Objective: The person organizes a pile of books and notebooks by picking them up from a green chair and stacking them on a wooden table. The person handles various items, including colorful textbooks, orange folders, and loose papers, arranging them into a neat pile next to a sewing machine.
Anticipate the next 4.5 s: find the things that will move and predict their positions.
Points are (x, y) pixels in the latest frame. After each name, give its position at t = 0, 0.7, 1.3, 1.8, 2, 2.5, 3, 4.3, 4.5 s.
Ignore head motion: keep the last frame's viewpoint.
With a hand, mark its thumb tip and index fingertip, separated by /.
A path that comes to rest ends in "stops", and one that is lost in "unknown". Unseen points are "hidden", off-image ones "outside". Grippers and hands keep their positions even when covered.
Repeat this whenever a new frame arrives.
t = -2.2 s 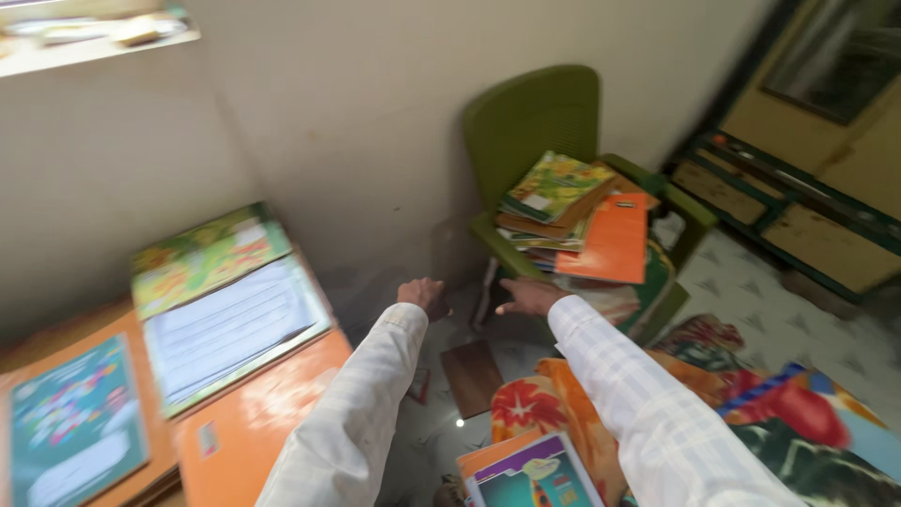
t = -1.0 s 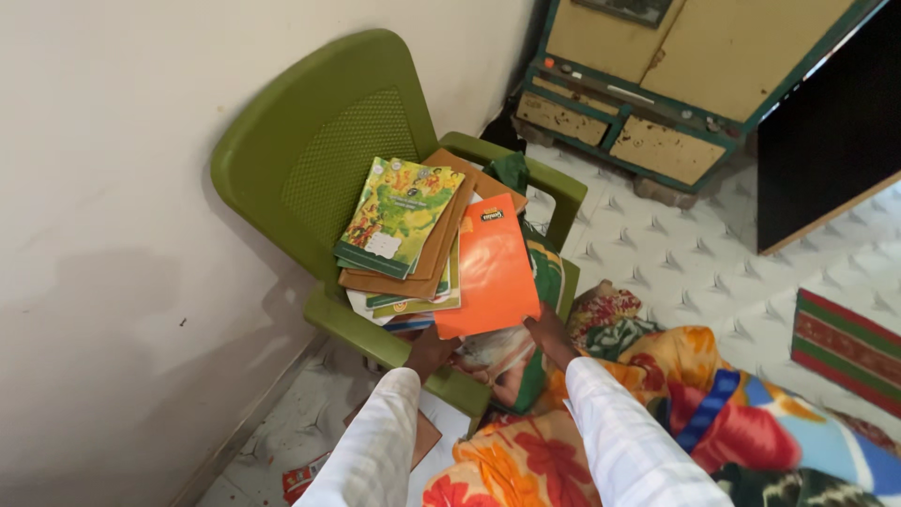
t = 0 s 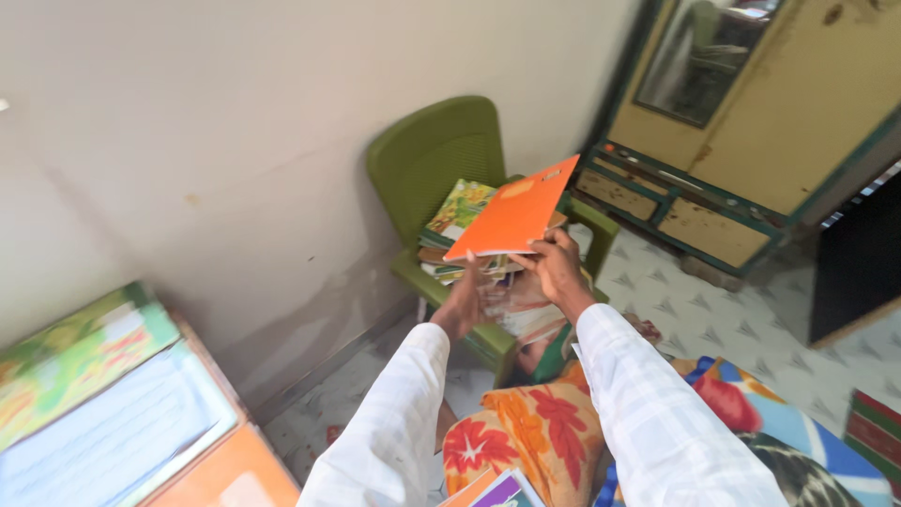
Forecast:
bright orange notebook: (515, 211) (220, 357) outside outside outside outside (93, 478) outside outside
light orange notebook with white label: (232, 480) (232, 480) (232, 480) (157, 473) (121, 469) (9, 458) (75, 397) (108, 454) (108, 454)
left hand: (468, 256)/(492, 274) (146, 427)/(130, 375) outside outside outside outside outside outside outside
right hand: (533, 243)/(538, 241) (325, 289)/(311, 301) (308, 489)/(318, 478) (286, 494)/(314, 484) (256, 492)/(268, 488) (157, 416)/(162, 403) (243, 386)/(250, 377) outside/(339, 502) (309, 491)/(329, 484)

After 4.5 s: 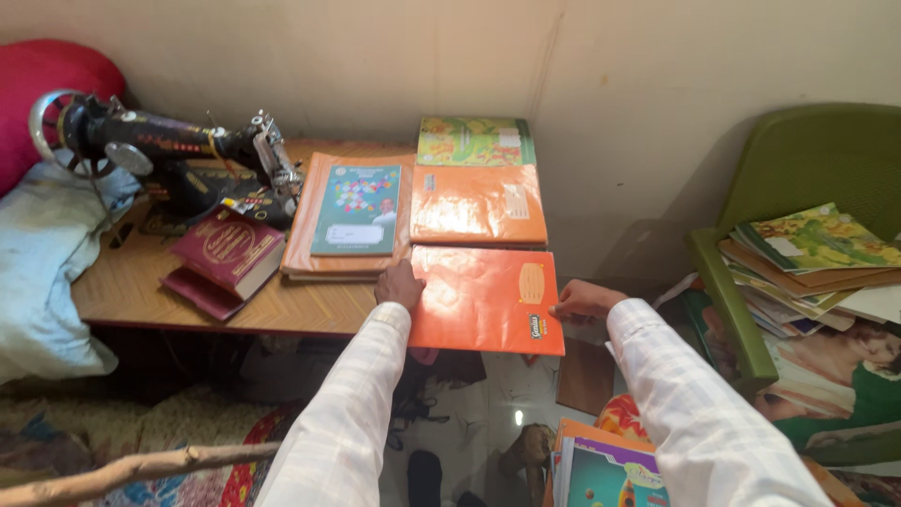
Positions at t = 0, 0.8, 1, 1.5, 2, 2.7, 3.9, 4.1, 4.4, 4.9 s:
light orange notebook with white label: (477, 204) (479, 201) (479, 201) (477, 203) (496, 201) stops
bunch of yellow-green illustrated notebooks: (818, 239) (818, 239) (818, 239) (818, 239) (818, 239) (818, 239) (818, 239) (818, 239) (816, 254) (812, 262)
left hand: (425, 282)/(408, 273) (415, 240)/(427, 219) (416, 239)/(428, 219) (420, 247)/(428, 225) (470, 244)/(465, 211) (638, 261)/(635, 218) (753, 307)/(759, 282) (745, 312)/(757, 295) (748, 313)/(761, 295) (740, 310)/(741, 308)
right hand: (552, 313)/(564, 321) (531, 247)/(529, 228) (533, 241)/(531, 225) (524, 249)/(531, 232) (507, 255)/(522, 224) (685, 295)/(723, 271) (770, 330)/(804, 318) (767, 313)/(789, 309) (758, 313)/(787, 316) (759, 328)/(767, 321)

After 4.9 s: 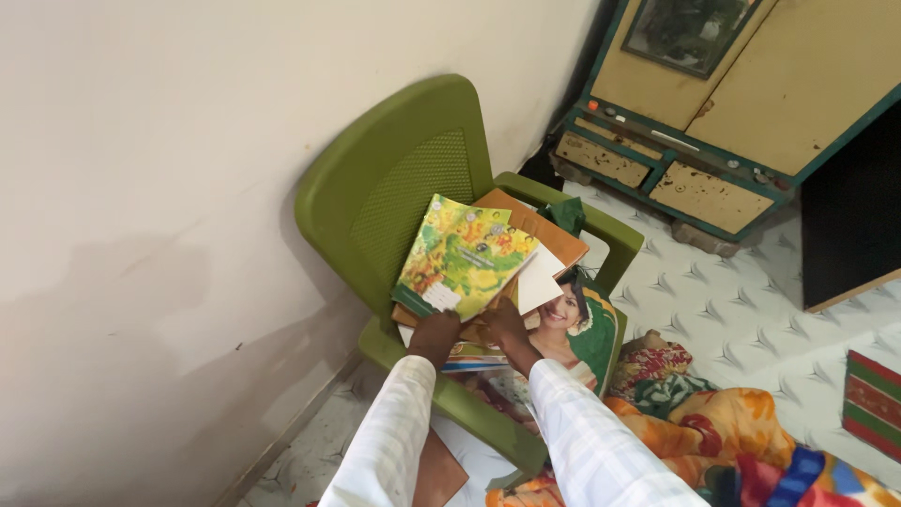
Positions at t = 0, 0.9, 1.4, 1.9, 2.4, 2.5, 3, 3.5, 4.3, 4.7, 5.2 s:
bunch of yellow-green illustrated notebooks: (462, 259) (339, 423) outside outside outside outside outside outside outside stops
left hand: (455, 332)/(453, 326) (337, 478)/(288, 425) outside outside outside outside outside outside outside outside (458, 406)/(442, 371)
right hand: (481, 324)/(479, 314) (409, 411)/(388, 368) outside outside outside outside outside outside outside outside/(368, 478) (546, 386)/(548, 334)

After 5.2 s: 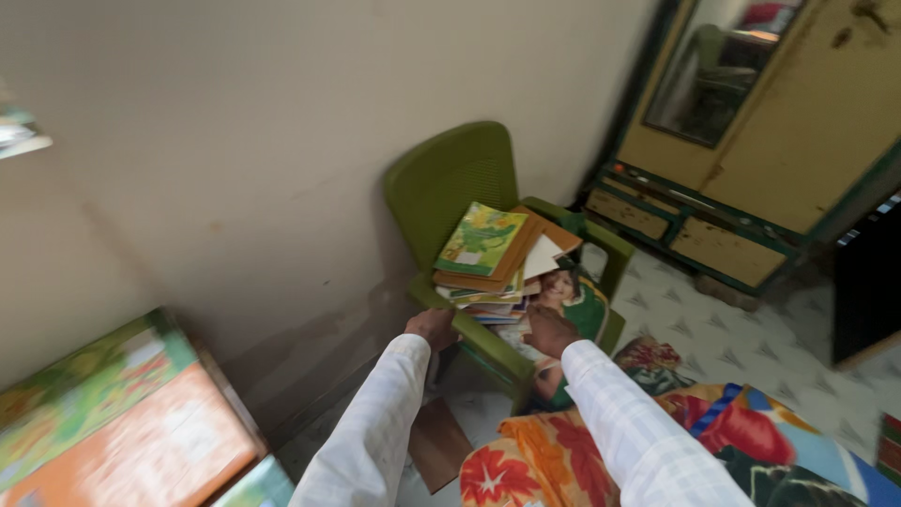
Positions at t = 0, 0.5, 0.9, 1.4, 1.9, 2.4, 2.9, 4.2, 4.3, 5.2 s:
green illustrated notebook: (481, 241) (481, 241) (481, 241) (483, 248) (480, 244) (483, 258) (475, 270) outside outside outside
left hand: (459, 338)/(452, 317) (476, 308)/(474, 294) (459, 294)/(447, 282) (458, 286)/(434, 280) (473, 310)/(459, 304) (487, 328)/(475, 318) (422, 302)/(417, 298) outside outside outside
right hand: (524, 340)/(530, 307) (506, 321)/(506, 299) (485, 302)/(497, 281) (475, 310)/(487, 287) (484, 300)/(490, 298) (513, 305)/(517, 299) (519, 278)/(512, 264) (231, 503)/(227, 438) outside/(231, 466) outside/(269, 484)

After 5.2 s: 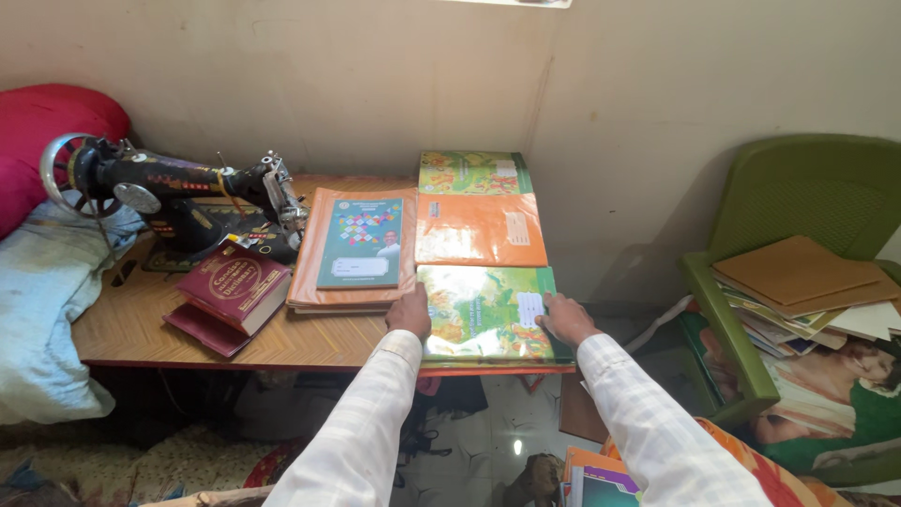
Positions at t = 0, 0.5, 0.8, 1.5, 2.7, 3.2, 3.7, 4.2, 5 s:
green illustrated notebook: (490, 313) (489, 316) (487, 322) (486, 322) (489, 331) stops
left hand: (424, 313)/(419, 294) (442, 326)/(439, 313) (446, 393)/(452, 324) (440, 377)/(449, 325) (452, 349)/(441, 330) (570, 293)/(560, 276) (762, 322)/(769, 289) (779, 341)/(780, 312) (754, 349)/(759, 328)
right hand: (537, 321)/(545, 301) (538, 335)/(546, 307) (538, 379)/(536, 311) (531, 388)/(529, 307) (512, 364)/(517, 319) (577, 314)/(592, 289) (822, 379)/(873, 361) (815, 381)/(864, 366) (781, 350)/(793, 328)

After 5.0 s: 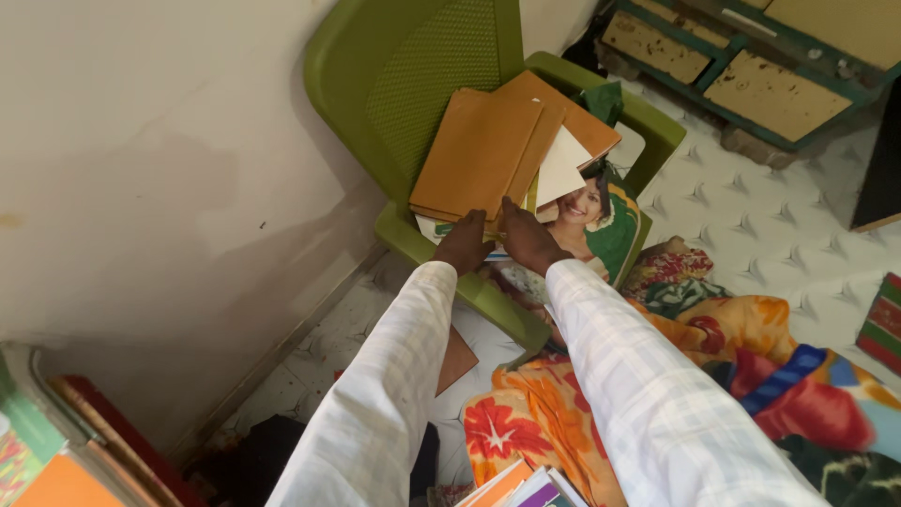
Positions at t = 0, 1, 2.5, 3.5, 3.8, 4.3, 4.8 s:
brown paper-covered notebook: (477, 154) (470, 145) outside outside outside outside outside
left hand: (492, 245)/(482, 211) (451, 226)/(460, 210) outside outside outside outside (154, 440)/(99, 392)
right hand: (512, 232)/(507, 195) (480, 188)/(480, 188) outside (35, 426)/outside (53, 423)/(24, 387) (34, 476)/(2, 407) (274, 390)/(275, 311)

